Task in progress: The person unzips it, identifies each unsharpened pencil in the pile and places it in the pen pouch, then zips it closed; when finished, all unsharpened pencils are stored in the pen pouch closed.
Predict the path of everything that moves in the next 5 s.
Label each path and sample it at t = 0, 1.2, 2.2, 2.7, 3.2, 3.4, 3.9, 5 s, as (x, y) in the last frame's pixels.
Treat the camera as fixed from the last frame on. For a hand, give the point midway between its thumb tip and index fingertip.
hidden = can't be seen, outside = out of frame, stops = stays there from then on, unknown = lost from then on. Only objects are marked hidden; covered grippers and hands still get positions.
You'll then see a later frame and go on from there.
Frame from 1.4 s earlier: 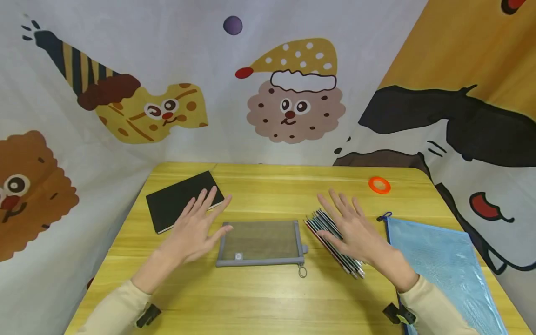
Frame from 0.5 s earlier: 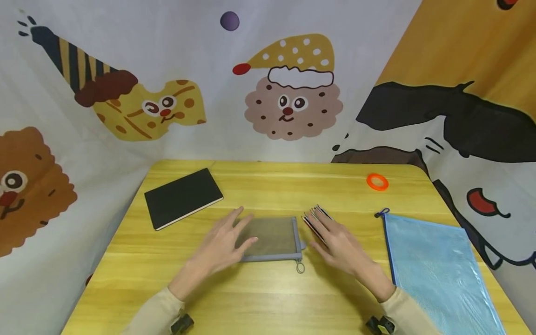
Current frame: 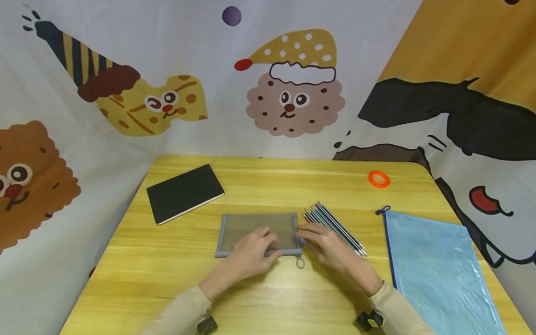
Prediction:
gray mesh zipper pen pouch: (256, 232) (261, 231) (261, 224) (259, 220) (259, 224) (259, 226) stops
left hand: (281, 252) (291, 264) (291, 244) (281, 240) (255, 236) (241, 234) (216, 229) (216, 226)
right hand: (302, 240) (299, 253) (303, 240) (302, 238) (301, 236) (303, 235) (311, 234) (310, 232)

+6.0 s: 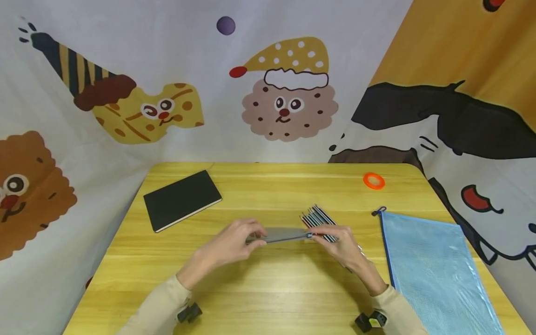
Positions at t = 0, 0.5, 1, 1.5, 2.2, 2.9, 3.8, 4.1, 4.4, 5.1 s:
gray mesh zipper pen pouch: (272, 234) (270, 238) (268, 247) (264, 243) (263, 236) (258, 234) stops
dark unsharpened pencil: hidden hidden hidden hidden hidden hidden (337, 225) (338, 223) (336, 219) (317, 224)
left hand: (267, 241) (266, 248) (266, 254) (263, 244) (262, 235) (257, 232) (257, 233) (258, 232) (258, 229) (260, 227)
right hand: (312, 237) (309, 235) (306, 226) (322, 221) (337, 221) (339, 228) (339, 227) (340, 224) (338, 221) (317, 219)

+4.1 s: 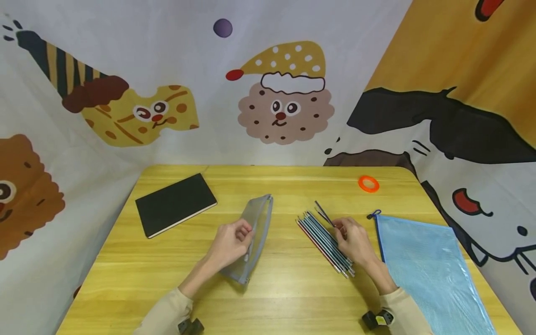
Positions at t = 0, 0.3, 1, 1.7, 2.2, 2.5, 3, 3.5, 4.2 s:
gray mesh zipper pen pouch: (255, 238) (254, 237) (254, 238) (258, 239) (260, 244) (260, 247) (259, 248) (261, 251) (262, 247)
dark unsharpened pencil: (334, 226) (332, 222) (314, 227) (287, 238) (281, 241) (278, 246) (274, 250) hidden hidden
left hand: (254, 236) (254, 234) (257, 231) (261, 234) (265, 237) (268, 240) (268, 240) (270, 239) (264, 238)
right hand: (336, 228) (334, 225) (314, 223) (286, 233) (277, 232) (273, 233) (271, 236) (271, 235) (282, 229)

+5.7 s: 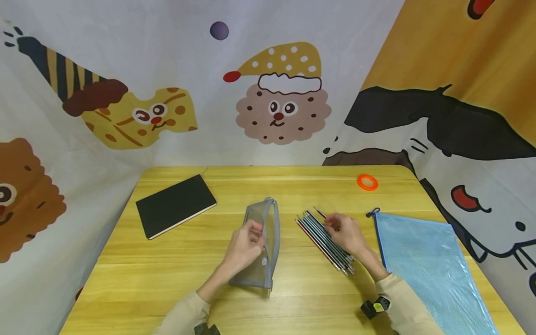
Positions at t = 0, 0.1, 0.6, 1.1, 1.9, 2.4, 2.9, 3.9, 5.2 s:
dark unsharpened pencil: hidden hidden hidden (328, 231) (326, 230) (317, 235) (295, 245) (279, 248) (278, 250)
right hand: (327, 226) (328, 226) (329, 228) (328, 227) (323, 218) (315, 224) (292, 234) (277, 231) (283, 243)

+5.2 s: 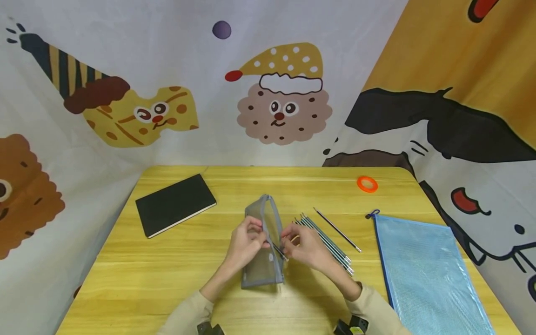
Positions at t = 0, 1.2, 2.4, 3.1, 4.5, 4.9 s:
teal unsharpened pencil: hidden hidden (323, 238) (324, 236) (299, 240) (290, 242)
right hand: (283, 242) (316, 231) (325, 241) (325, 234) (301, 237) (292, 239)

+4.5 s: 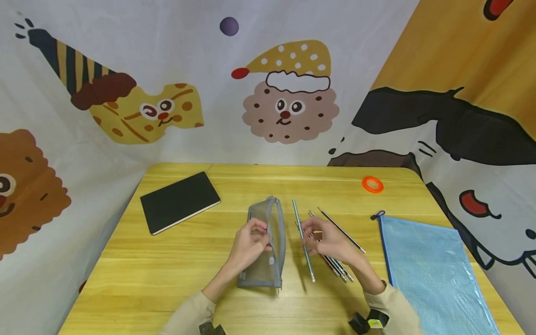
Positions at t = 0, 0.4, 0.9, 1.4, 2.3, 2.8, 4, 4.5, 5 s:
teal unsharpened pencil: (304, 240) (295, 242) (285, 245) (282, 248) (282, 249) (282, 249) hidden hidden hidden
right hand: (305, 237) (296, 239) (286, 240) (281, 239) (280, 239) (282, 236) (304, 227) (319, 233) (330, 246)

